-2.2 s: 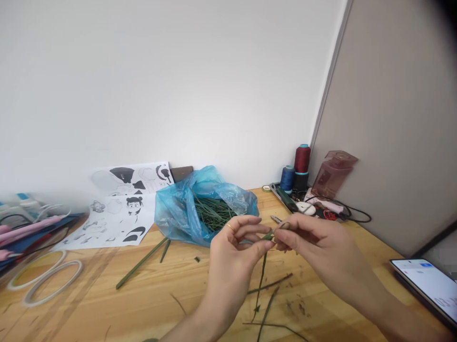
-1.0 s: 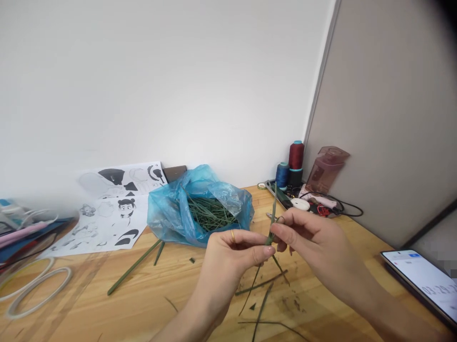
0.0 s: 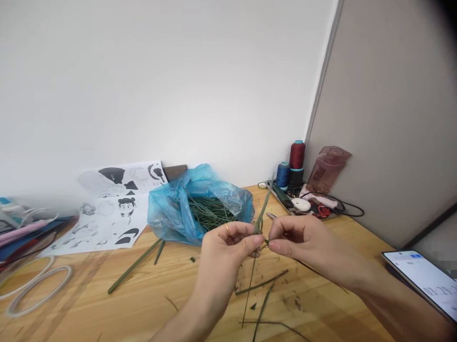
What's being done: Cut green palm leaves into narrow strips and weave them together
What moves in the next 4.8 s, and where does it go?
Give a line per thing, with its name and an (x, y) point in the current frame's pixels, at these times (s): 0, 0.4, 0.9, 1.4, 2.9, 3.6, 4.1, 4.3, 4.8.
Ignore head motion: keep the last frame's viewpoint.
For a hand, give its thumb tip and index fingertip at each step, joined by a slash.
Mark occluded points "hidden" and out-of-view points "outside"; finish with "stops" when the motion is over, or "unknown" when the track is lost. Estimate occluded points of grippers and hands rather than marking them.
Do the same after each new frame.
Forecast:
woven green palm leaf strips: (260, 233) (265, 237) (272, 246) (268, 236) (263, 225) (262, 231) (264, 232) (270, 240) (285, 270)
left hand: (265, 235)/(258, 235) (270, 241)/(264, 240) (282, 261)/(274, 258) (251, 238)/(258, 234) (257, 232)/(259, 219) (263, 234)/(261, 220) (264, 236)/(267, 231) (271, 245)/(277, 243) (290, 276)/(297, 274)
right hand: (271, 244)/(277, 251) (276, 229)/(266, 218) (289, 223)/(285, 224) (281, 239)/(284, 238) (279, 213)/(271, 209) (270, 220)/(266, 215) (270, 234)/(266, 213) (282, 220)/(258, 207) (267, 249)/(247, 246)

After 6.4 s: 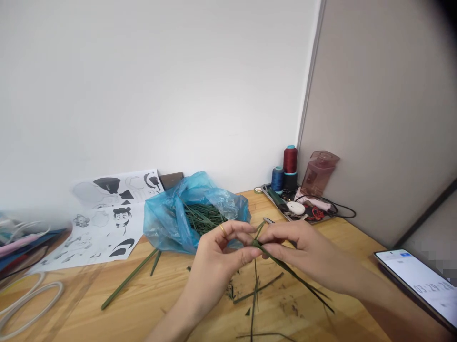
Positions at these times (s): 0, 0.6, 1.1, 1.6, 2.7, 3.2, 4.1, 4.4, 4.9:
woven green palm leaf strips: (258, 243) (259, 244) (255, 240) (252, 239) (251, 234) (251, 231) (251, 236) (252, 235) (254, 232)
left hand: (261, 250)/(255, 232) (258, 243)/(258, 244) (252, 234)/(251, 240) (248, 232)/(249, 235) (251, 236)/(252, 239) (249, 232)/(244, 228) (236, 246)/(249, 241) (232, 255)/(245, 241) (238, 243)/(252, 236)
right hand: (264, 244)/(258, 255) (270, 245)/(277, 262) (260, 245)/(258, 249) (260, 242)/(260, 257) (260, 229)/(256, 235) (259, 236)/(258, 238) (277, 213)/(275, 225) (271, 229)/(274, 245) (280, 241)/(268, 245)

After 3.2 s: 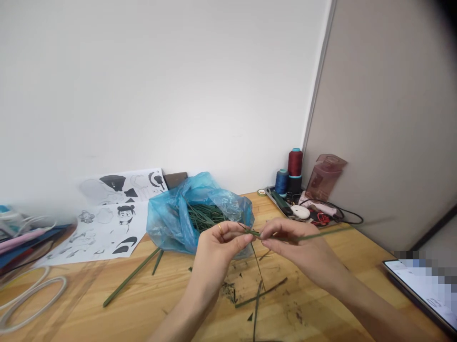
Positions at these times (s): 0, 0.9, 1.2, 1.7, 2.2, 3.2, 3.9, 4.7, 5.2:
woven green palm leaf strips: (256, 235) (256, 240) (257, 239) (259, 235) (256, 229) (261, 236) (269, 248) stops
left hand: (254, 235)/(249, 231) (241, 249)/(255, 244) (236, 259)/(250, 245) (243, 246)/(258, 239) (248, 238)/(253, 233) (249, 243)/(259, 238) (254, 245)/(267, 247) (254, 245)/(268, 254) (262, 251)/(267, 235)
right hand: (264, 239)/(263, 242) (284, 217)/(281, 229) (277, 233)/(280, 250) (285, 246)/(273, 250) (284, 236)/(270, 230) (282, 232)/(265, 228) (281, 230)/(271, 233) (278, 230)/(269, 223) (269, 233)/(261, 224)

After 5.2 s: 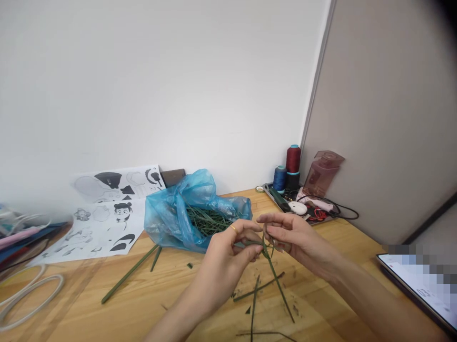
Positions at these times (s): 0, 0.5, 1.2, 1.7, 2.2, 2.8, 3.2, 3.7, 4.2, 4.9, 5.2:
woven green palm leaf strips: (264, 245) (258, 235) (241, 223) (250, 230) (259, 236) (261, 237) (259, 234) (259, 239) (253, 234) (264, 241) (268, 247)
left hand: (261, 247)/(265, 231) (253, 235)/(256, 225) (233, 222)/(229, 214) (243, 229)/(241, 225) (257, 238)/(252, 233) (263, 243)/(259, 241) (261, 241)/(255, 234) (266, 251)/(257, 241) (251, 231)/(243, 229) (269, 249)/(260, 229) (276, 258)/(271, 239)
right hand: (268, 229)/(259, 220) (267, 218)/(265, 230) (265, 233)/(268, 243) (259, 239)/(255, 230) (264, 235)/(262, 235) (265, 233)/(264, 240) (261, 240)/(254, 231) (263, 243)/(262, 242) (269, 247)/(271, 252) (275, 227)/(272, 237) (276, 228)/(272, 237)

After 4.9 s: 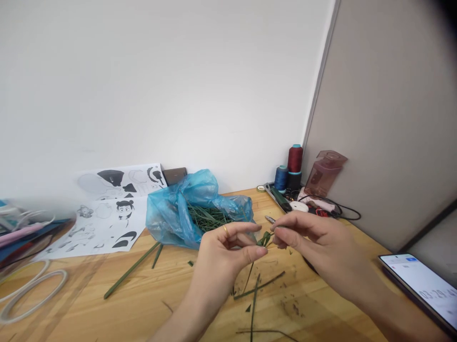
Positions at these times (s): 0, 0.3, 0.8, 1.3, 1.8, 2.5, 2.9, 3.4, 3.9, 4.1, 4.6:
woven green palm leaf strips: (265, 239) (269, 246) (275, 264) (259, 244) (242, 241) (253, 243) (262, 240) (261, 241) (261, 243) (263, 246) (272, 256)
left hand: (270, 248)/(261, 227) (277, 257)/(272, 238) (283, 264)/(280, 259) (267, 237)/(264, 246) (245, 223)/(246, 234) (248, 230)/(255, 229) (270, 247)/(265, 232) (267, 247)/(260, 242) (266, 245)/(259, 243) (269, 249)/(264, 241) (280, 266)/(275, 250)
right hand: (276, 226)/(273, 236) (277, 227)/(274, 236) (269, 238)/(270, 245) (267, 235)/(261, 239) (262, 249)/(266, 267) (261, 240)/(256, 250) (268, 240)/(266, 252) (267, 241)/(268, 255) (270, 243)/(265, 246) (277, 235)/(275, 254) (281, 229)/(290, 256)

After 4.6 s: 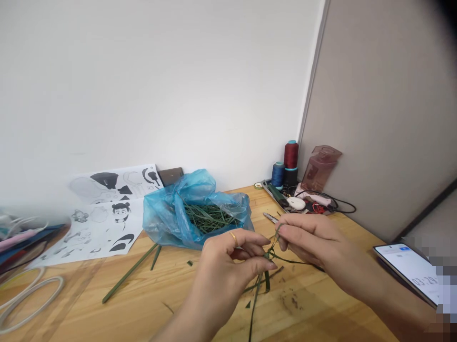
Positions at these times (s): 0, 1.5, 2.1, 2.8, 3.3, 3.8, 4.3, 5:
woven green palm leaf strips: (268, 253) (266, 252) (264, 249) (261, 244) (253, 237) (250, 236) (252, 237) (257, 237)
left hand: (277, 262)/(271, 246) (272, 256)/(269, 253) (276, 257)/(260, 252) (265, 241)/(259, 246) (255, 233)/(249, 238) (252, 229)/(247, 232) (254, 237)/(248, 236) (261, 244)/(260, 241)
right hand: (277, 226)/(286, 252) (269, 226)/(283, 248) (272, 225)/(281, 250) (270, 248)/(269, 252) (260, 239)/(263, 245) (261, 241)/(259, 243) (259, 252)/(259, 255) (262, 243)/(247, 230)

